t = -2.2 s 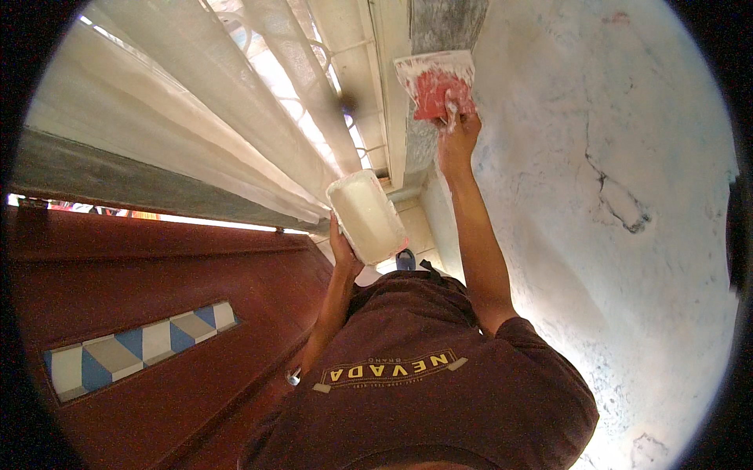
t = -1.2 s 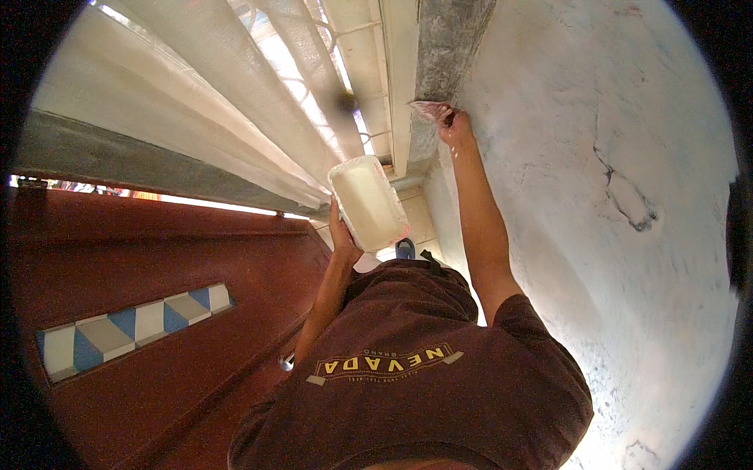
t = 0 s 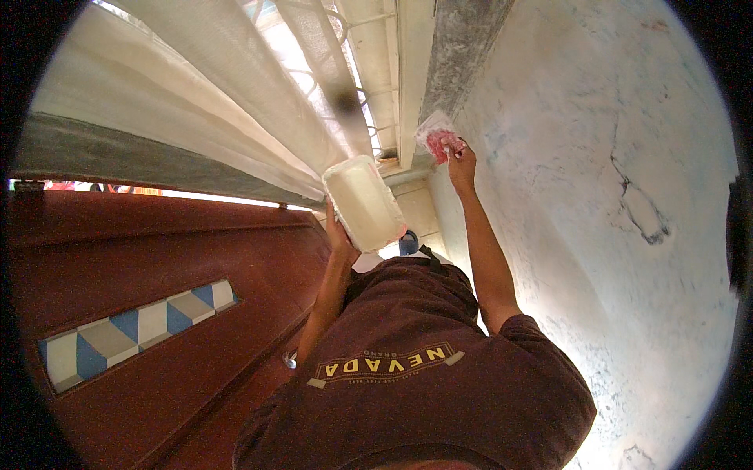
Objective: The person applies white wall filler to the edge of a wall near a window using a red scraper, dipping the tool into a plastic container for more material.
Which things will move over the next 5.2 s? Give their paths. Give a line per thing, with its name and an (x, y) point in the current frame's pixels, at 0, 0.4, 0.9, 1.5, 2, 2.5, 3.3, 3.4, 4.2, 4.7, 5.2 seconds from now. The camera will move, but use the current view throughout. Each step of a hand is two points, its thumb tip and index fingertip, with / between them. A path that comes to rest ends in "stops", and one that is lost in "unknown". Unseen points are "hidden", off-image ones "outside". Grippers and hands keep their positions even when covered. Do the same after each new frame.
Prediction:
red scraper: (440, 136) (438, 108) (433, 155) (464, 103) (396, 191) (459, 169) (452, 117) (459, 119) (459, 134) (434, 123) (435, 142)
plastic container of white filler: (364, 203) (361, 204) (356, 210) (369, 201) (393, 196) (384, 191) (365, 190) (368, 189) (367, 203) (358, 220) (356, 221)
left hand: (328, 200)/(353, 187) (326, 200)/(349, 187) (321, 208)/(345, 194) (333, 193)/(359, 179) (357, 182)/(380, 172) (348, 184)/(374, 172) (329, 190)/(348, 175) (333, 188)/(352, 173) (331, 199)/(353, 187) (322, 213)/(343, 201) (323, 216)/(343, 201)
right hand: (446, 145)/(450, 135) (448, 112)/(448, 107) (441, 148)/(437, 146) (480, 115)/(481, 104) (397, 195)/(399, 191) (467, 175)/(463, 169) (459, 121)/(456, 117) (466, 125)/(463, 120) (453, 134)/(458, 127) (438, 130)/(438, 118) (443, 150)/(443, 147)

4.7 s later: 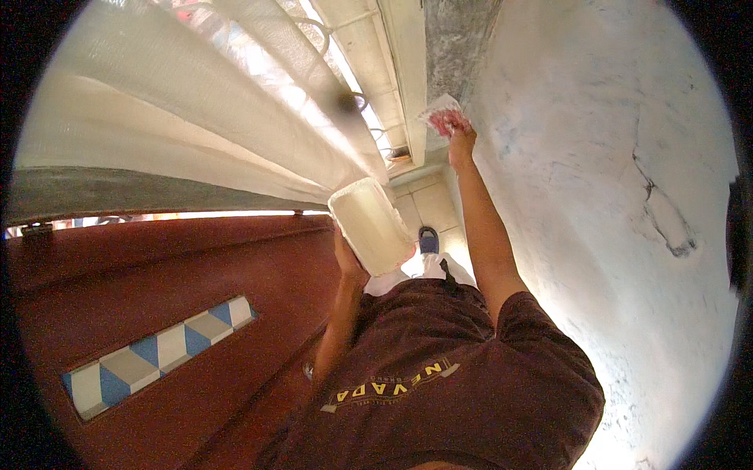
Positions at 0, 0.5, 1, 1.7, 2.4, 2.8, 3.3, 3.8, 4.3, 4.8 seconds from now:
red scraper: (444, 119) (447, 137) (451, 121) (451, 120) (445, 140) (477, 72) (445, 135) (495, 13) (457, 102) (512, 17)
plastic container of white filler: (372, 227) (371, 228) (371, 235) (371, 231) (374, 225) (373, 219) (377, 214) (384, 208) (388, 195) (394, 181)
left hand: (334, 223)/(356, 208) (335, 226)/(355, 209) (337, 232)/(357, 217) (336, 229)/(359, 212) (340, 223)/(361, 207) (336, 218)/(360, 202) (342, 214)/(366, 196) (344, 207)/(369, 186) (346, 193)/(374, 174) (350, 165)/(391, 150)
right hand: (449, 125)/(447, 113) (456, 145)/(456, 142) (458, 124)/(456, 120) (462, 118)/(450, 115) (454, 136)/(447, 134) (491, 66)/(479, 61) (454, 122)/(445, 127) (509, 24)/(501, 21) (469, 92)/(457, 94) (536, 30)/(529, 21)

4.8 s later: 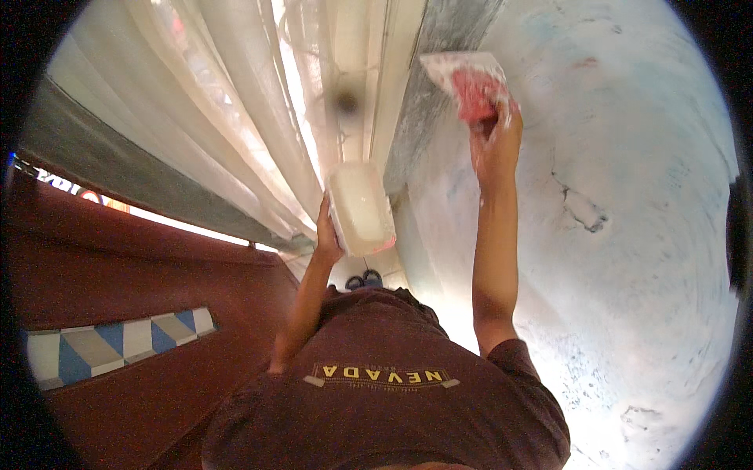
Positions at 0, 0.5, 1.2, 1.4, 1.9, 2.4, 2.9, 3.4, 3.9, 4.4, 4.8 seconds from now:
red scraper: (471, 86) (411, 228) (414, 226) (420, 228) (408, 193) (399, 180) (401, 197) (406, 168) (389, 182) (390, 188) (406, 193)
plastic container of white filler: (360, 209) (384, 222) (385, 226) (380, 221) (354, 223) (334, 235) (338, 235) (340, 236) (333, 243) (332, 252) (339, 249)
left hand: (326, 192)/(359, 184) (356, 201)/(386, 199) (363, 204)/(391, 207) (351, 201)/(381, 201) (324, 211)/(347, 207) (304, 223)/(324, 220) (309, 220)/(343, 214) (310, 221)/(345, 216) (305, 232)/(324, 228) (305, 241)/(328, 236) (313, 237)/(336, 235)
right hand: (486, 95)/(482, 89) (418, 229)/(419, 225) (427, 226)/(423, 223) (435, 227)/(429, 224) (422, 194)/(414, 186) (410, 178)/(406, 177) (409, 195)/(404, 191) (423, 170)/(419, 169) (399, 182)/(390, 178) (399, 185)/(388, 184) (410, 188)/(401, 183)

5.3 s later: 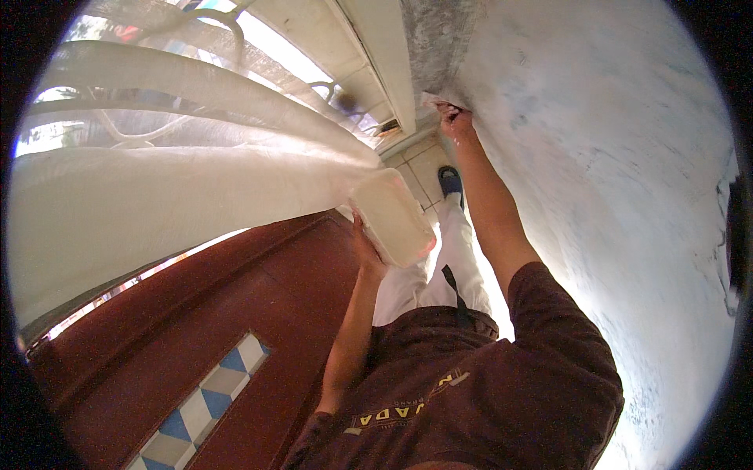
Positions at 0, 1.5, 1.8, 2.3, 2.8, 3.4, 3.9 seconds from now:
red scraper: (442, 106) (429, 90) (454, 69) (433, 137) (419, 108) outside (446, 72)
plastic container of white filler: (393, 217) (390, 224) (392, 221) (390, 217) (384, 222) (387, 198) (373, 195)
left hand: (352, 215)/(375, 202) (355, 219)/(377, 207) (356, 215)/(380, 202) (355, 215)/(373, 203) (351, 224)/(375, 206) (344, 198)/(375, 177) (327, 195)/(359, 172)
right hand: (452, 99)/(440, 98) (449, 83)/(442, 83) (479, 64)/(460, 62) (441, 132)/(437, 133) (437, 101)/(427, 100) outside (471, 64)/(458, 68)

